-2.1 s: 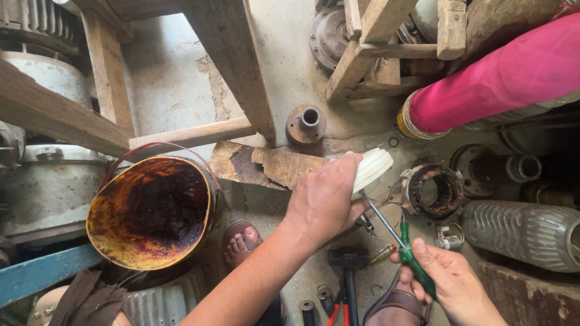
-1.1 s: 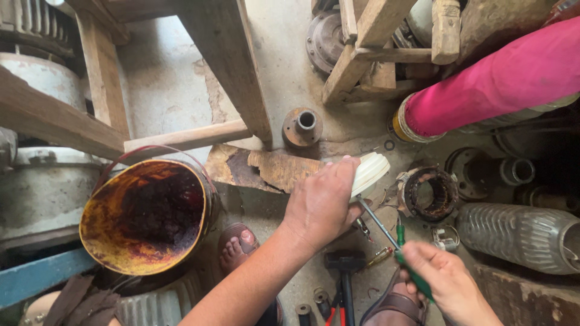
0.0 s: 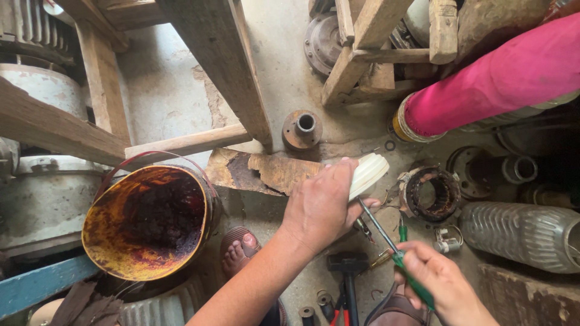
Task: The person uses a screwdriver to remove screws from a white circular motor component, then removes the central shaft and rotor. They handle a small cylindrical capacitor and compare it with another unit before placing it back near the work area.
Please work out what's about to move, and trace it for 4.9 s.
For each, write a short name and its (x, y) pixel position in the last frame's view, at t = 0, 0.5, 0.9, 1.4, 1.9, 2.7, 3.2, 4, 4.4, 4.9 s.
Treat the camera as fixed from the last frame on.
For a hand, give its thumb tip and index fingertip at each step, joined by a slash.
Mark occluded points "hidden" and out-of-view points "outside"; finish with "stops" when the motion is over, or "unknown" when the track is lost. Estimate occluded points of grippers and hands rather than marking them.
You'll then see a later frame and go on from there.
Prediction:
white circular fan motor: (356, 181) (354, 177) (353, 177) (352, 176) (355, 178) (354, 176) (354, 174) (355, 178) (342, 170) (360, 185)
green-handled screwdriver: (399, 257) (394, 254) (393, 244) (377, 229) (383, 253) (383, 235) (407, 243) (412, 151) (379, 152) (418, 194)
left hand: (378, 201)/(352, 163) (372, 196)/(350, 164) (376, 192)/(350, 161) (371, 195)/(353, 162) (365, 194)/(353, 160) (365, 194)/(350, 157) (367, 194)/(353, 166) (344, 211)/(339, 179) (337, 197)/(320, 170) (363, 208)/(352, 176)
right hand: (406, 254)/(395, 249) (402, 265)/(387, 246) (399, 248)/(393, 228) (390, 256)/(385, 230) (396, 252)/(376, 237) (389, 258)/(385, 232) (409, 243)/(399, 217) (397, 156)/(382, 155) (376, 142)/(358, 149) (402, 189)/(400, 179)

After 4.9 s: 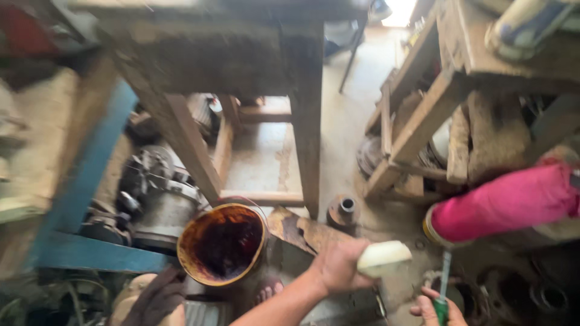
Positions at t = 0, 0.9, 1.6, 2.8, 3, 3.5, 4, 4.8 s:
white circular fan motor: (377, 260) (371, 244) (377, 253) (378, 268) (368, 268) (359, 238) (359, 236) (363, 244)
green-handled screwdriver: (441, 300) (403, 314) (402, 320) (438, 270) (416, 265) (410, 305) (388, 301) (385, 320)
left hand: (377, 280)/(372, 251) (390, 262)/(363, 243) (386, 272)/(370, 250) (362, 288)/(358, 247) (353, 280)/(352, 252) (368, 256)/(355, 230) (374, 252)/(351, 233) (374, 257)/(357, 241)
right hand: (425, 290)/(425, 281) (398, 325)/(409, 310) outside/(403, 310) (421, 261)/(411, 253) (409, 256)/(387, 255) (408, 314)/(414, 295) (387, 313)/(393, 291) outside/(388, 307)

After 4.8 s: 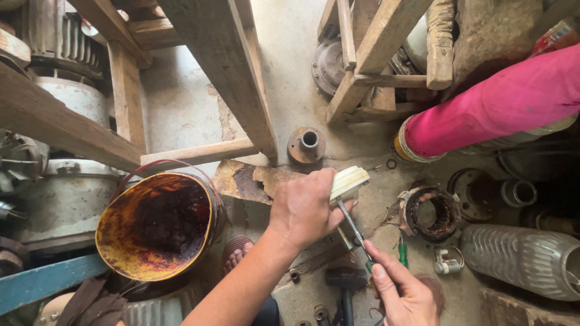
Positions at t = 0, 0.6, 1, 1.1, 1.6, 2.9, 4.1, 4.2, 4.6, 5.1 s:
white circular fan motor: (337, 188) (316, 184) (291, 196) (294, 201) (315, 201) (316, 203) (366, 236) (354, 227) (321, 211) (316, 205)
green-handled screwdriver: (369, 260) (369, 237) (384, 230) (373, 222) hidden hidden hidden hidden hidden hidden
left hand: (352, 201)/(329, 187) (328, 179)/(309, 166) (255, 183)/(261, 193) (259, 191)/(263, 201) (280, 193)/(283, 209) (279, 204)/(287, 218) outside/(447, 248) (415, 316)/(430, 232) (362, 247)/(373, 176) (355, 245)/(364, 181)
right hand: (375, 269)/(370, 245) (391, 242)/(370, 227) (380, 238)/(385, 217) (372, 233)/(380, 212) (325, 203)/(323, 187) (334, 218)/(349, 209) (307, 218)/(309, 219) (332, 174)/(329, 176) (403, 234)/(367, 235) (408, 215)/(351, 210)

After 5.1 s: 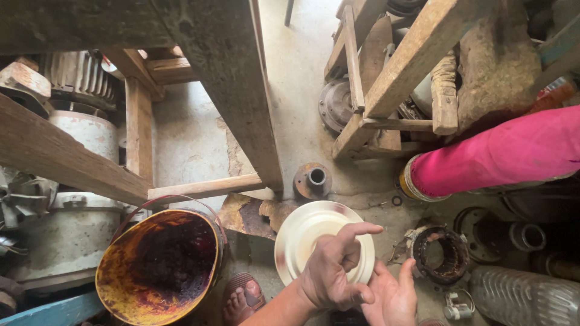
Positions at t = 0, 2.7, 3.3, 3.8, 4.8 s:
small yellow tester screwdriver: hidden hidden (379, 252) (366, 249) hidden
left hand: (368, 300)/(374, 227) (297, 217)/(285, 208) (321, 226)/(321, 212) (336, 245)/(325, 242) (351, 234)/(342, 227)
right hand: (417, 258)/(357, 249) (323, 195)/(316, 202) (354, 240)/(348, 236) (342, 246)/(345, 226) (340, 215)/(338, 211)

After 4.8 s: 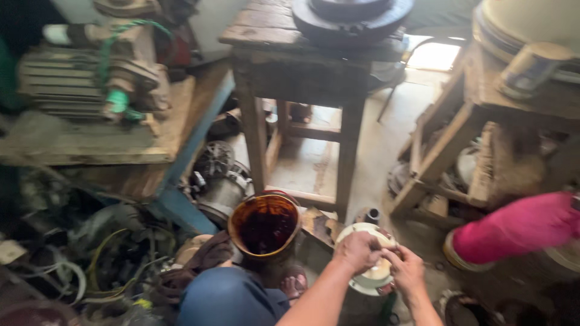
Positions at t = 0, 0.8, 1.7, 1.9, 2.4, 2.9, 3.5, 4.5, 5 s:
small yellow tester screwdriver: hidden (395, 259) (393, 258) (389, 257) (390, 256) (408, 261) (394, 292) (404, 291) (407, 288)
left hand: (387, 253)/(381, 248) (382, 255)/(379, 248) (381, 248)/(382, 246) (377, 248)/(377, 247) (374, 257)/(371, 254) (370, 238)/(368, 230) (373, 263)/(370, 255) (365, 261)/(374, 254) (364, 260)/(371, 253)
right hand: (383, 251)/(382, 249) (382, 255)/(381, 255) (378, 255)/(379, 250) (376, 255)/(378, 251) (377, 256)/(376, 254) (398, 251)/(393, 250) (392, 284)/(390, 267) (403, 278)/(398, 263) (406, 274)/(401, 258)

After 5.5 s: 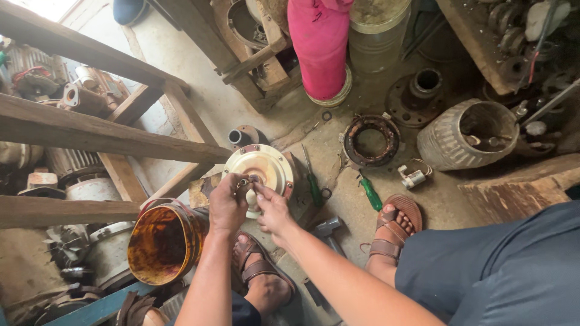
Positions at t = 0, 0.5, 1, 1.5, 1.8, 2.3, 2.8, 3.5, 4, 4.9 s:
small yellow tester screwdriver: (257, 190) (259, 189) (254, 193) (258, 188) (261, 183) (269, 179) (272, 176) (275, 172) (269, 176) (262, 175)
left hand: (245, 184)/(245, 177) (245, 186)/(248, 176) (242, 187)/(245, 176) (243, 186)/(244, 178) (249, 183)/(247, 176) (243, 182)/(243, 173) (251, 171)/(247, 153) (247, 179)/(243, 169) (244, 187)/(244, 172) (244, 185)/(246, 173)
right hand: (248, 182)/(239, 165) (249, 181)/(239, 166) (251, 185)/(243, 173) (261, 192)/(250, 177) (260, 186)/(252, 175) (270, 181)/(264, 172) (231, 144)/(226, 134) (276, 179)/(270, 168) (271, 183)/(264, 173) (267, 179)/(258, 175)

